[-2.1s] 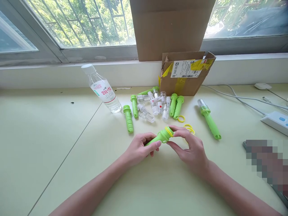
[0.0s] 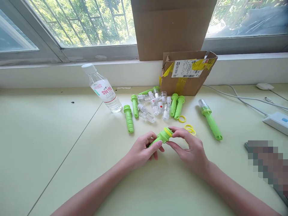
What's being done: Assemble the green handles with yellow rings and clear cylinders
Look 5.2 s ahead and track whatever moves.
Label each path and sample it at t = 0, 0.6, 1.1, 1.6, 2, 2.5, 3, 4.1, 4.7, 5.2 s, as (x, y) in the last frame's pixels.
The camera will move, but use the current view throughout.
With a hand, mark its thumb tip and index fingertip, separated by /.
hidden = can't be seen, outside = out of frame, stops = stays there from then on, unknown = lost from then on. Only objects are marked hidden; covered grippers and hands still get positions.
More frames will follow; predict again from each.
left hand: (163, 141)/(160, 145) (161, 140)/(163, 147) (166, 147)/(156, 144) (163, 142)/(163, 145) (165, 143)/(163, 149) (164, 142)/(165, 151) (162, 141)/(166, 150) (165, 145)/(160, 148) (165, 144)/(161, 150) (165, 144)/(163, 145)

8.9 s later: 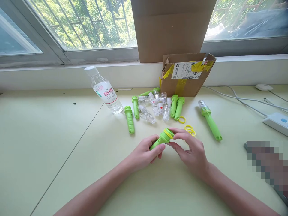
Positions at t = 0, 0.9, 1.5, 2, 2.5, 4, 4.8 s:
green plastic handle: (160, 141) (160, 141) (159, 143) (161, 143) (161, 142) (158, 147) (159, 143)
left hand: (166, 144)/(165, 147) (165, 143)/(165, 147) (166, 144)/(165, 148) (169, 150)/(158, 147) (167, 147)/(161, 148) (161, 139)/(166, 150) (165, 145)/(161, 146)

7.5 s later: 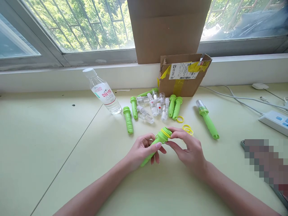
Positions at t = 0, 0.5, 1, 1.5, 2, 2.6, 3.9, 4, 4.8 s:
green plastic handle: (157, 143) (156, 146) (157, 144) (156, 144) (160, 142) (158, 144) (155, 148) (155, 148) (156, 145)
left hand: (162, 143)/(160, 146) (160, 140)/(165, 148) (162, 144)/(162, 149) (164, 145)/(160, 147) (161, 140)/(166, 147) (162, 143)/(167, 151) (159, 140)/(165, 148) (159, 140)/(164, 149) (166, 152)/(157, 147)

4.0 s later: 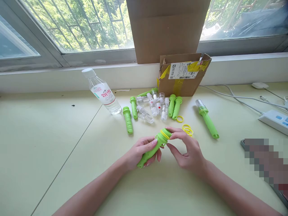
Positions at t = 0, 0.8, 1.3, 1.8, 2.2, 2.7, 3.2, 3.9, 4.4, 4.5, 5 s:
green plastic handle: (154, 148) (156, 145) (156, 144) (158, 144) (157, 143) (156, 144) (158, 143) stops
left hand: (158, 140)/(164, 149) (166, 152)/(156, 147) (164, 147)/(161, 149) (161, 141)/(165, 149) (165, 149)/(159, 146) (163, 145)/(159, 148) (162, 140)/(163, 148) (164, 144)/(164, 146) (165, 147)/(157, 146) (165, 147)/(157, 146) (163, 143)/(163, 150)

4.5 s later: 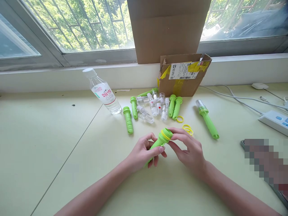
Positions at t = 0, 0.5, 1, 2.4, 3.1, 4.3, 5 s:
left hand: (166, 147)/(157, 146) (163, 143)/(163, 150) (165, 145)/(158, 147) (164, 143)/(166, 149) (163, 141)/(164, 147) (164, 142)/(167, 146) (166, 147)/(158, 146)

